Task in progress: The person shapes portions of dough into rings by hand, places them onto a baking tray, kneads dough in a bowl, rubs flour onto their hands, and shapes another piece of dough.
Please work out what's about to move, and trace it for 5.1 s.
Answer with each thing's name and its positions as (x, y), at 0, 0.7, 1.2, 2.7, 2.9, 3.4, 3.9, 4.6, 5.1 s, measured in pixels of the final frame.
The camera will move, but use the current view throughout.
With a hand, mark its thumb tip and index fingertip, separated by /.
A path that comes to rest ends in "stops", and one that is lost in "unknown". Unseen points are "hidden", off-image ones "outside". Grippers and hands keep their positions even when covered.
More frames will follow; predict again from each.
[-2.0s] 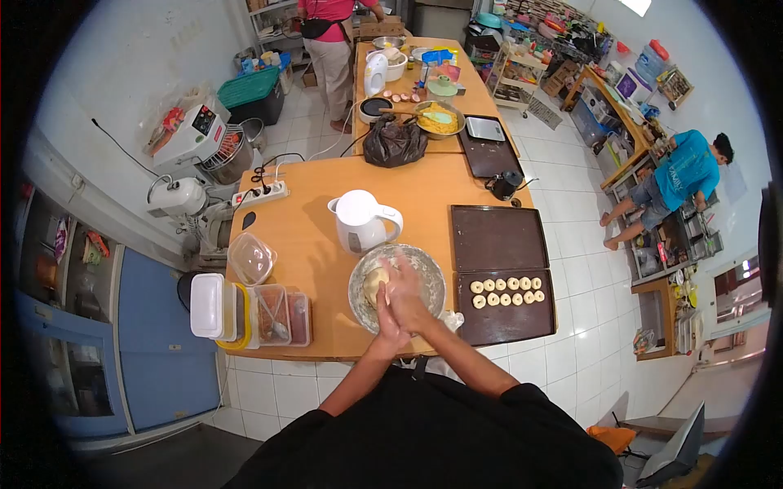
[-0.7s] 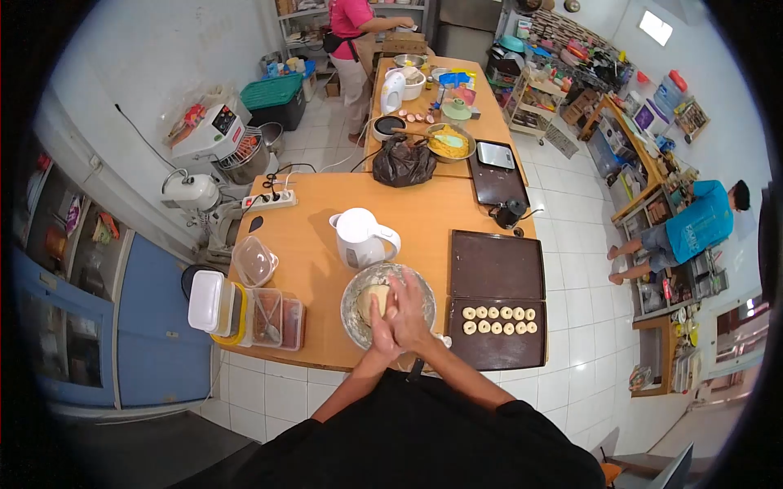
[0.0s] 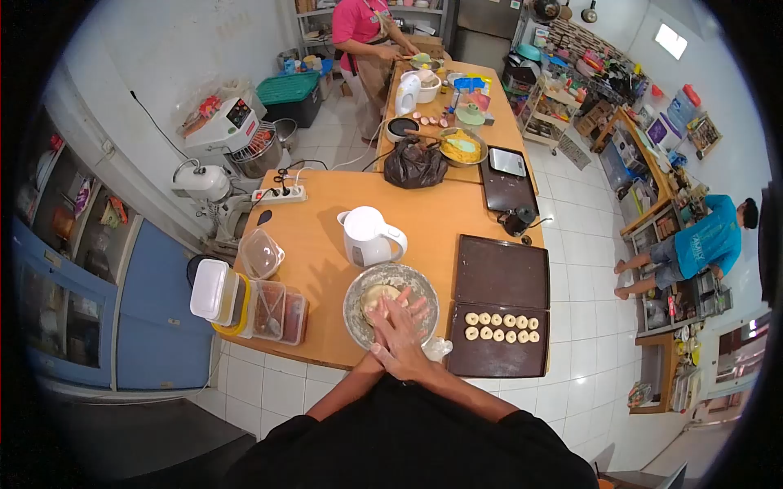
left hand: (377, 297)/(410, 287) (374, 293)/(407, 276) (392, 298)/(409, 281) (402, 290)/(381, 262) (399, 294)/(382, 258) (389, 295)/(391, 242) (382, 289)/(400, 252) (385, 280)/(404, 255) (368, 268)/(402, 255)
right hand: (374, 338)/(375, 300) (379, 321)/(387, 287) (406, 290)/(414, 268) (408, 282)/(399, 266) (410, 279)/(403, 261) (420, 267)/(411, 246) (426, 270)/(413, 251) (419, 285)/(409, 251) (401, 292)/(404, 252)

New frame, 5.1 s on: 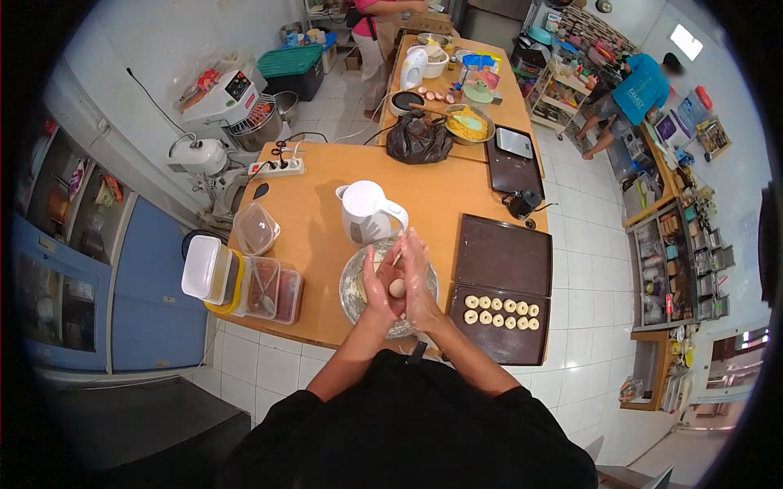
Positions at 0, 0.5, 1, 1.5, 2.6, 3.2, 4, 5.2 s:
left hand: (366, 246)/(403, 234) (366, 242)/(376, 273) (368, 241)/(378, 269) (371, 248)/(410, 241) (363, 250)/(410, 233) stops
right hand: (401, 274)/(406, 231) (436, 273)/(417, 258) (422, 288)/(424, 269) (396, 303)/(403, 271) (396, 320)/(399, 287) (402, 314)/(410, 276) (398, 318)/(404, 286) (404, 314)/(399, 289)

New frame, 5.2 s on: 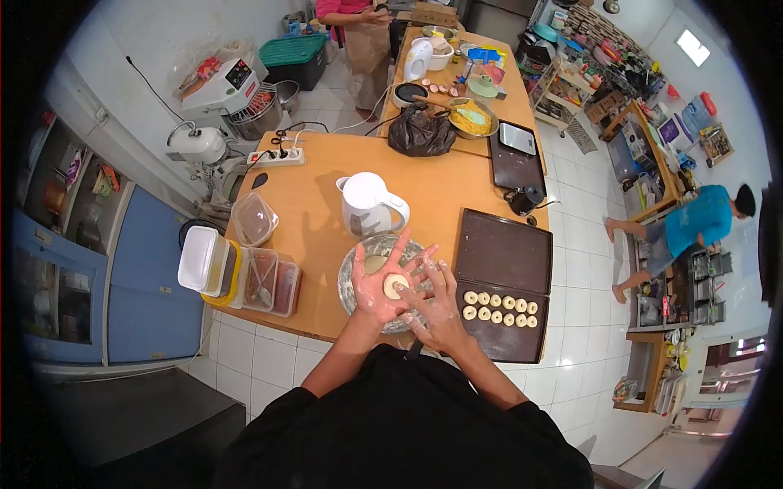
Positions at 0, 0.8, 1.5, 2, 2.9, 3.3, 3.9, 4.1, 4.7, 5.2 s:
left hand: (356, 242)/(409, 226) (370, 242)/(424, 235) (369, 246)/(426, 245) (354, 244)/(411, 227) (346, 245)/(401, 225) (350, 243)/(405, 224) (351, 241)/(407, 223) stops
right hand: (404, 311)/(400, 284) (402, 308)/(403, 281) (406, 313)/(404, 284) (398, 303)/(405, 270) (389, 304)/(396, 271) (386, 310)/(389, 279) (387, 310)/(393, 276) (389, 311)/(396, 277) (406, 310)/(406, 282) (403, 310)/(401, 288)

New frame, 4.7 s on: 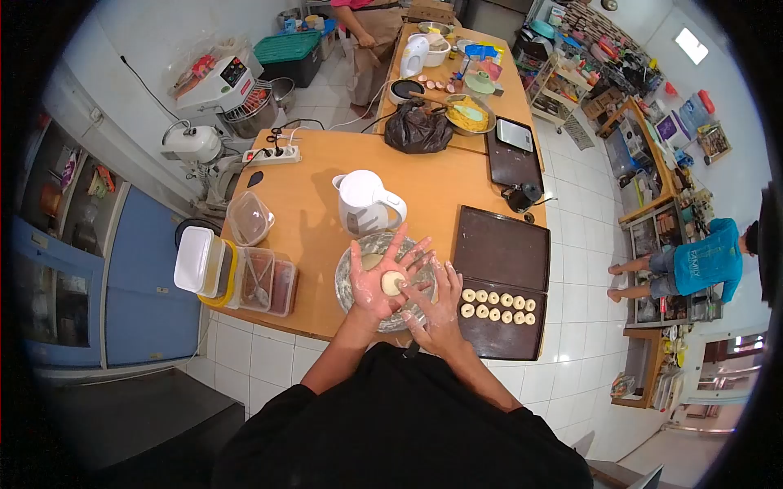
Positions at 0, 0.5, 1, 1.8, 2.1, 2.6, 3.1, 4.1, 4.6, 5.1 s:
small piece of dough: (393, 282) (392, 286) (395, 289) (396, 290) (400, 294) (399, 290) (407, 299) (417, 278) (402, 284) (403, 286)
left hand: (350, 238)/(406, 223) (348, 239)/(409, 224) (356, 240)/(419, 230) (357, 241)/(425, 234) (365, 245)/(426, 237) (360, 243)/(413, 231) (373, 247)/(409, 238) (374, 246)/(419, 244) (368, 241)/(423, 236) (367, 243)/(422, 234)
right hand: (404, 310)/(404, 282) (401, 310)/(399, 288) (395, 317)/(402, 291) (390, 323)/(402, 291) (393, 325)/(407, 292) (418, 307)/(416, 284) (413, 302)/(416, 284) (422, 286)/(422, 276) (403, 301)/(414, 263) (400, 300)/(412, 262)

